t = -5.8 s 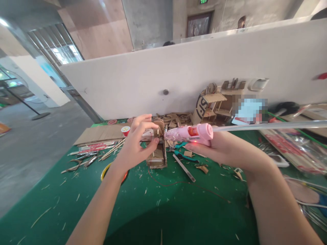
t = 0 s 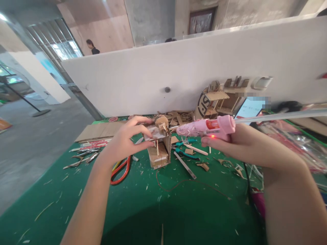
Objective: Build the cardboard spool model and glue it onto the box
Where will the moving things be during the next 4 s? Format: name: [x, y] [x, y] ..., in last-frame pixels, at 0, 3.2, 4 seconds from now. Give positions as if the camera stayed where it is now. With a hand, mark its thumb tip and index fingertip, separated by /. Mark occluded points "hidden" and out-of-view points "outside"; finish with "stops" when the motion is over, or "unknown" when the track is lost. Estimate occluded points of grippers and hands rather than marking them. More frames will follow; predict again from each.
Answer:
cardboard spool model on box: [159, 143] [166, 146] [168, 146]
left hand: [152, 141]/[151, 140] [173, 143]/[175, 139] [171, 147]/[180, 141]

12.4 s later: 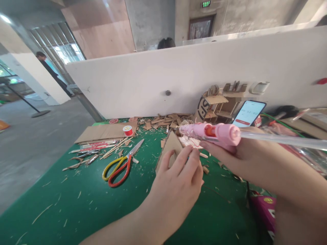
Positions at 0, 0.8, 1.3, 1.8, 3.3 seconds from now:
pink hot glue gun: [209, 132] hidden hidden [213, 135] [220, 134]

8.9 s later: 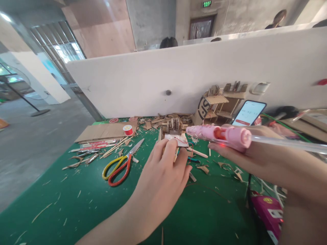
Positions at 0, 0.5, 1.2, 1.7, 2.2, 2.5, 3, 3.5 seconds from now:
pink hot glue gun: hidden [219, 135] [226, 130] [224, 127] [217, 119] [205, 118] [203, 120] [203, 120]
cardboard spool model on box: [174, 146] [174, 146] [172, 147] [172, 148] [166, 149] [162, 144] stops
left hand: [192, 164]/[184, 152] [191, 164]/[184, 153] [190, 165]/[181, 157] [189, 164]/[180, 160] [173, 142]/[166, 146] [164, 133]/[159, 136] [164, 133]/[162, 135] [165, 134]/[163, 136]

